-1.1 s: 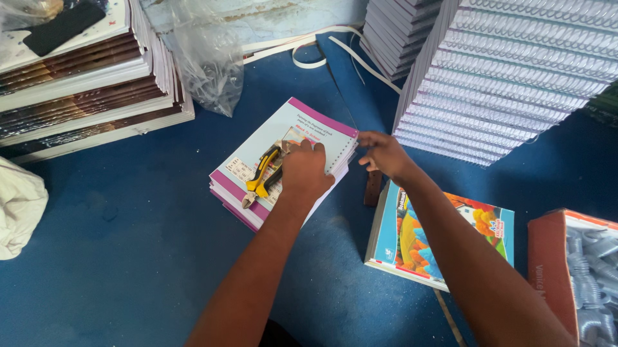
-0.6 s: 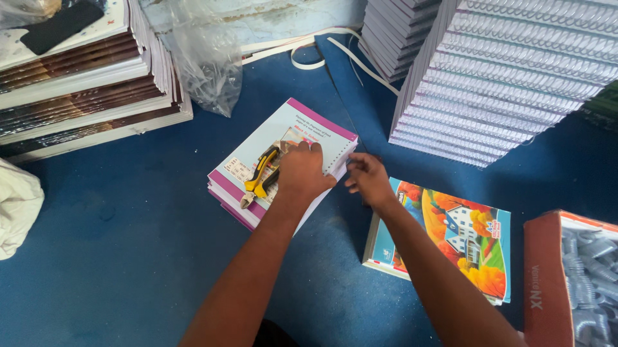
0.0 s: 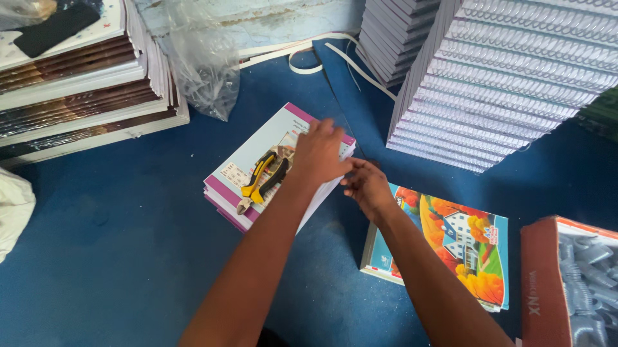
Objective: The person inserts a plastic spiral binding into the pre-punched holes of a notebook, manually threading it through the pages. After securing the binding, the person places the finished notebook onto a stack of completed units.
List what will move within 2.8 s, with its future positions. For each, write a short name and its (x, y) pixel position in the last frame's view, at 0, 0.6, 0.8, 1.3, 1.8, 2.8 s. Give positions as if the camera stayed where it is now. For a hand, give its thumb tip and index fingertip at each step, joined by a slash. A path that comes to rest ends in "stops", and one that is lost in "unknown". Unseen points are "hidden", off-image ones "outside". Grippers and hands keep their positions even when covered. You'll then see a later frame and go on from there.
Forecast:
left hand: (346, 163)/(338, 139) (347, 139)/(346, 138) (342, 136)/(342, 135) (345, 143)/(342, 135) (351, 151)/(337, 131) (339, 156)/(325, 143)
right hand: (355, 173)/(345, 161) (358, 167)/(354, 157) (356, 175)/(358, 150) (357, 167)/(353, 149) (362, 160)/(350, 144) (349, 176)/(342, 154)

